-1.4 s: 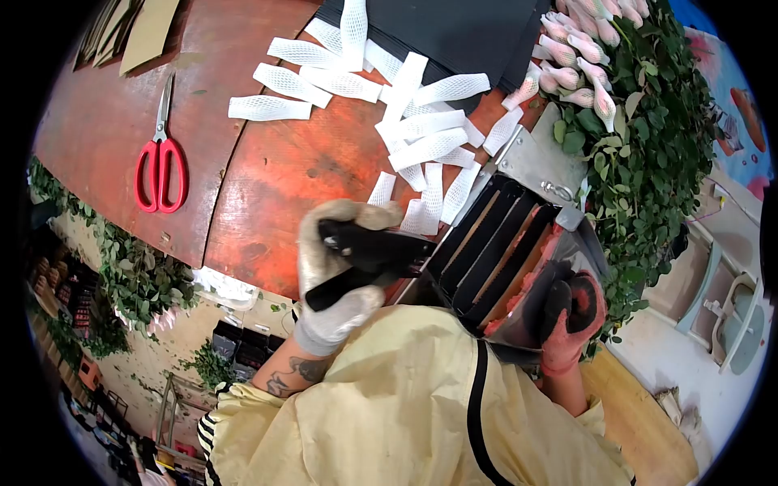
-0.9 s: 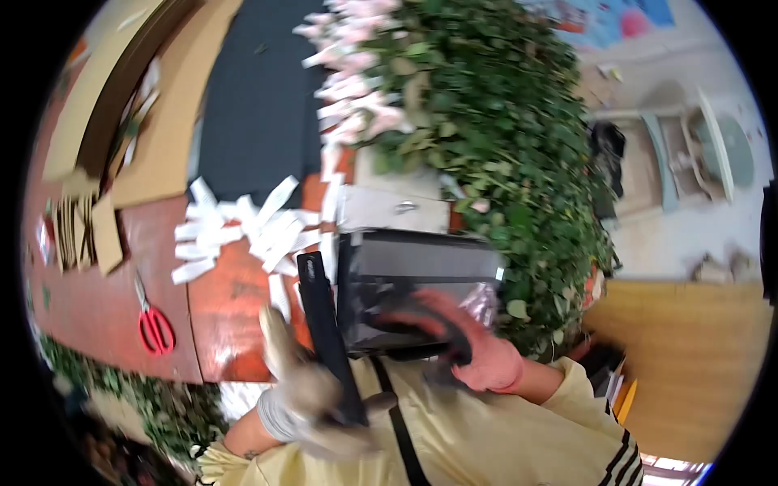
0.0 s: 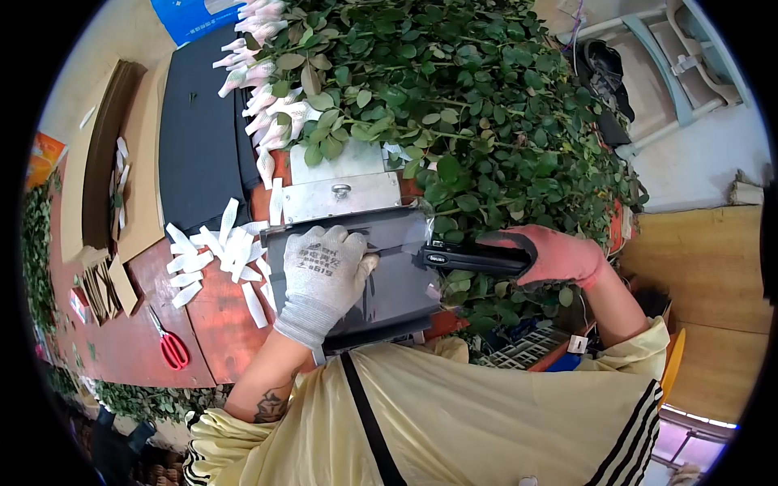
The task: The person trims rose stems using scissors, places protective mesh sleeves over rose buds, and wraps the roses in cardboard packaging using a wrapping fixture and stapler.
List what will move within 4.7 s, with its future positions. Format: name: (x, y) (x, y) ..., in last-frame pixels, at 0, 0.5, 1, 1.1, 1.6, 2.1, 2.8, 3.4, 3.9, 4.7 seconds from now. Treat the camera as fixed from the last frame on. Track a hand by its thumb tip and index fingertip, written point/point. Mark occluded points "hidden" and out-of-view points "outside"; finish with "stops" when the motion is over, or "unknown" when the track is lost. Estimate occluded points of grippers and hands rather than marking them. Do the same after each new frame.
black stapler: (474, 259) (448, 259) (443, 255) (458, 244) (263, 344) (221, 321) stops
left hand: (374, 261)/(355, 254) (371, 260)/(354, 253) (372, 261)/(356, 254) (372, 261)/(356, 255) (291, 407)/(248, 314) (247, 337)/(229, 314) (384, 335)/(374, 307) (379, 330)/(375, 308) (319, 315)/(317, 287) (376, 307)/(374, 263)
right hand: (520, 285)/(485, 240) (495, 276)/(456, 244) (487, 270)/(481, 242) (500, 263)/(495, 233) (349, 392)/(333, 350) (482, 377)/(489, 342) (564, 400)/(557, 397) (541, 407)/(539, 405) (514, 355)/(511, 327) (492, 340)/(508, 320)

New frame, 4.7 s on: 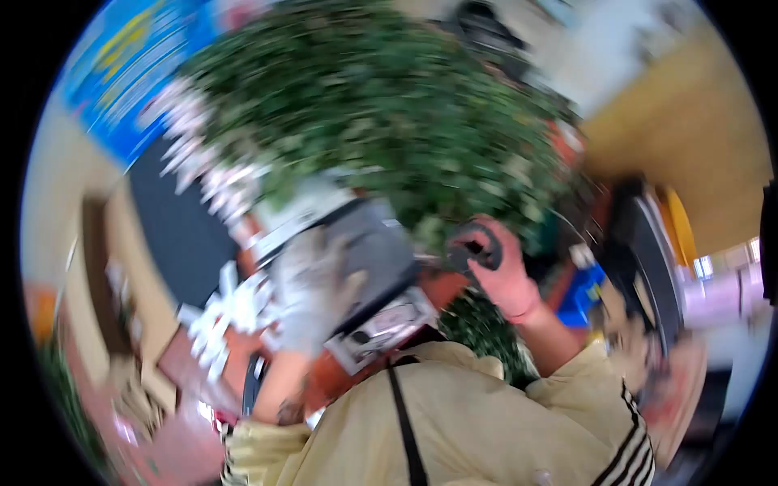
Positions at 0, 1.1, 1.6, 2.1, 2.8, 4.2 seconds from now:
rose bundle in black cardboard and clear film: (346, 265) (432, 260) (432, 260) (357, 259) (351, 261) (371, 262)
strip of clear tape: hidden (568, 327) (511, 294) (393, 228) (387, 229) (420, 246)
left hand: (354, 277)/(336, 242) (575, 319)/(567, 324) (575, 295)/(566, 301) (362, 176)/(354, 187) (343, 187)/(337, 178) (415, 266)/(404, 265)
right hand: (463, 260)/(465, 237) (553, 382)/(554, 382) (531, 388)/(533, 370) (430, 285)/(433, 273) (431, 278)/(428, 269) (444, 269)/(445, 260)

